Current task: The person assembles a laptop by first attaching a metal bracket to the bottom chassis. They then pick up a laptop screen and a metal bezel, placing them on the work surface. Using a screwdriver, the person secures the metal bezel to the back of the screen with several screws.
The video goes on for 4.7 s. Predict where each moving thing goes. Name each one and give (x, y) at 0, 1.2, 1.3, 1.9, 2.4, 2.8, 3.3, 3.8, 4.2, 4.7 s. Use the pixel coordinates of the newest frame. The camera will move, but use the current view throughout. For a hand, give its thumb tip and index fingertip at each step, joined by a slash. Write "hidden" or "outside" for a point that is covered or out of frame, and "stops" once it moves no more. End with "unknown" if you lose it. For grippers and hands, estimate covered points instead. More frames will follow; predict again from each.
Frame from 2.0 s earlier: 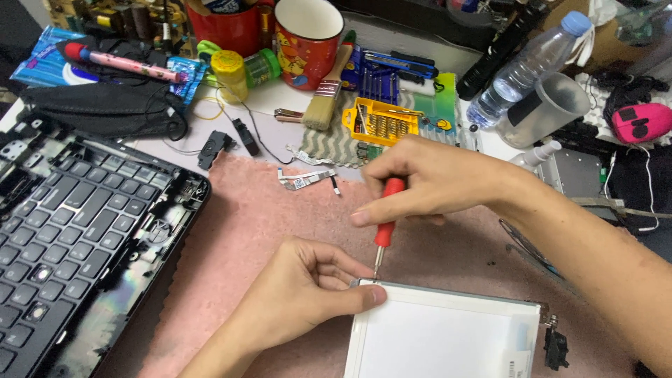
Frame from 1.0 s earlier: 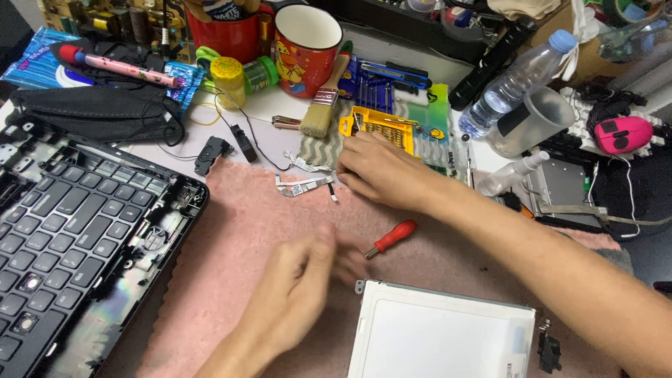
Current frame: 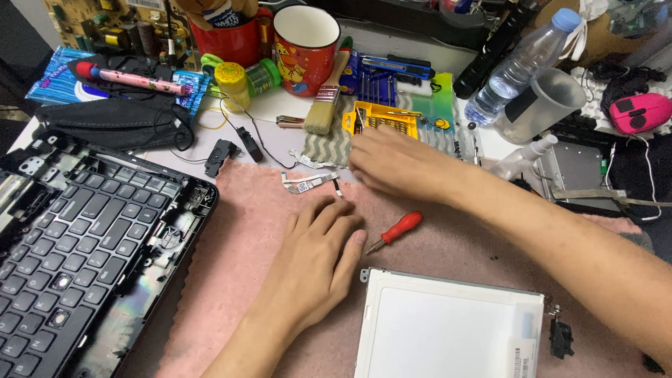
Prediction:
laptop screen panel: (449, 330) (449, 330) (449, 330) (449, 330) (449, 330) (451, 308) (452, 333) (500, 339) (431, 290) (457, 372)
left hand: (364, 239)/(363, 224) (363, 242)/(357, 226) (357, 245)/(353, 236) (351, 246)/(345, 239) (351, 246)/(349, 241) (353, 248)/(381, 261) (379, 272)/(382, 320) (322, 270)/(341, 240) outside/(351, 338) outside
right hand: (358, 171)/(365, 173) (354, 178)/(355, 175) (348, 185)/(348, 183) (335, 195)/(333, 193) (362, 174)/(366, 172) (595, 58)/(592, 64) (597, 103)/(574, 84) outside/(659, 291) outside/(546, 320) (547, 337)/(515, 287)

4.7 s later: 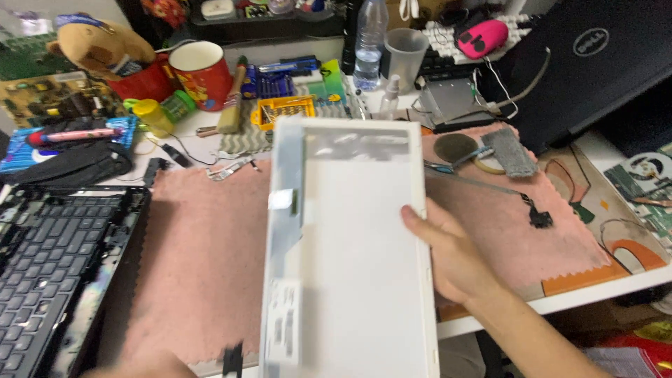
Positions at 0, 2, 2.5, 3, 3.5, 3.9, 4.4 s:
laptop screen panel: (352, 257) (347, 244) stops
long metal hinge bracket: (481, 185) (406, 122) (331, 150) (324, 173) (331, 181) (337, 192) (336, 192)
tiny black screw: hidden (316, 147) (348, 150) (367, 153) (387, 133) (385, 132) (381, 132)
left hand: (161, 348)/(161, 324) (268, 212)/(282, 225) (241, 178)/(261, 190) (251, 195)/(267, 206) (260, 200)/(269, 204) (272, 207)/(280, 204) (277, 211)/(283, 206)
right hand: (404, 209)/(390, 189) (391, 128)/(393, 121) (336, 155)/(325, 130) (387, 177)/(385, 176) (408, 159)/(409, 155) (402, 172)/(400, 154) (398, 171)/(393, 156)

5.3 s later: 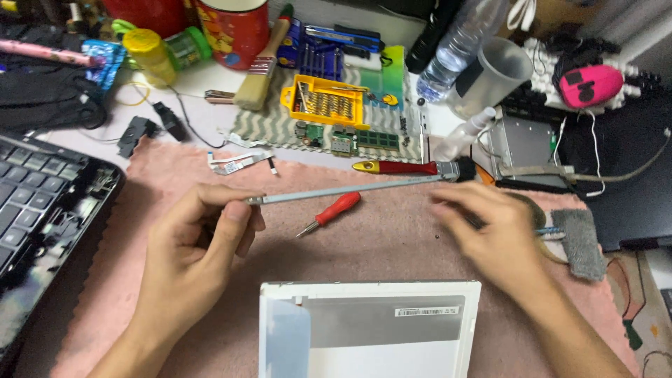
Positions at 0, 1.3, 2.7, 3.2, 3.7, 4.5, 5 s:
red-handled screwdriver: (332, 211) (512, 179) (503, 203) (480, 213) (473, 213) (467, 215) (461, 214)
long metal hinge bracket: (346, 189) (369, 239) (348, 249) (329, 263) (326, 266) (329, 269) (329, 271)
tiny black screw: hidden (480, 248) (587, 251) (594, 273) (567, 274) (545, 277) (550, 279)
left hand: (243, 207)/(254, 211) (262, 227)/(277, 241) (238, 232)/(254, 241) (218, 253)/(231, 265) (212, 259)/(229, 269) (216, 259)/(231, 269) (219, 256)/(226, 281)
right hand: (436, 209)/(428, 194) (537, 167)/(534, 128) (516, 191)/(524, 148) (489, 205)/(491, 159) (481, 203)/(481, 158) (487, 187)/(468, 164) (492, 178)/(461, 160)

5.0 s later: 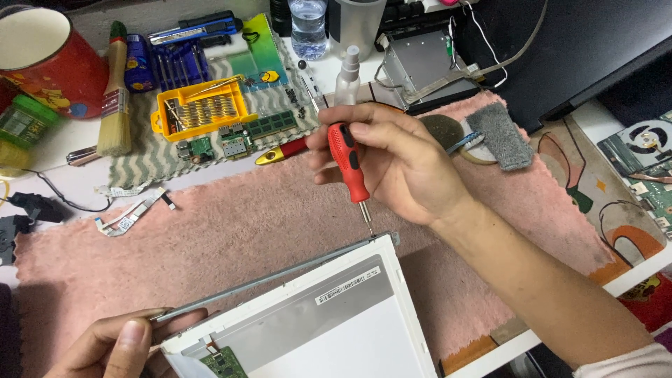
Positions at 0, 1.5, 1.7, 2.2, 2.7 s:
red-handled screwdriver: (351, 173) (361, 173) (354, 176) (366, 174) (404, 149)
long metal hinge bracket: (273, 276) (279, 280) (285, 280) (292, 280) (290, 276)
tiny black screw: (373, 236) (376, 238) (379, 238) (383, 239) (387, 234)
left hand: (139, 321)/(164, 339) (151, 334)/(173, 330) (159, 333)/(179, 329) (167, 330)/(188, 329) (163, 328)/(183, 329)
right hand: (356, 126)/(323, 119) (352, 144)/(337, 119) (354, 149)/(327, 125) (366, 129)/(342, 129) (380, 143)/(356, 107)

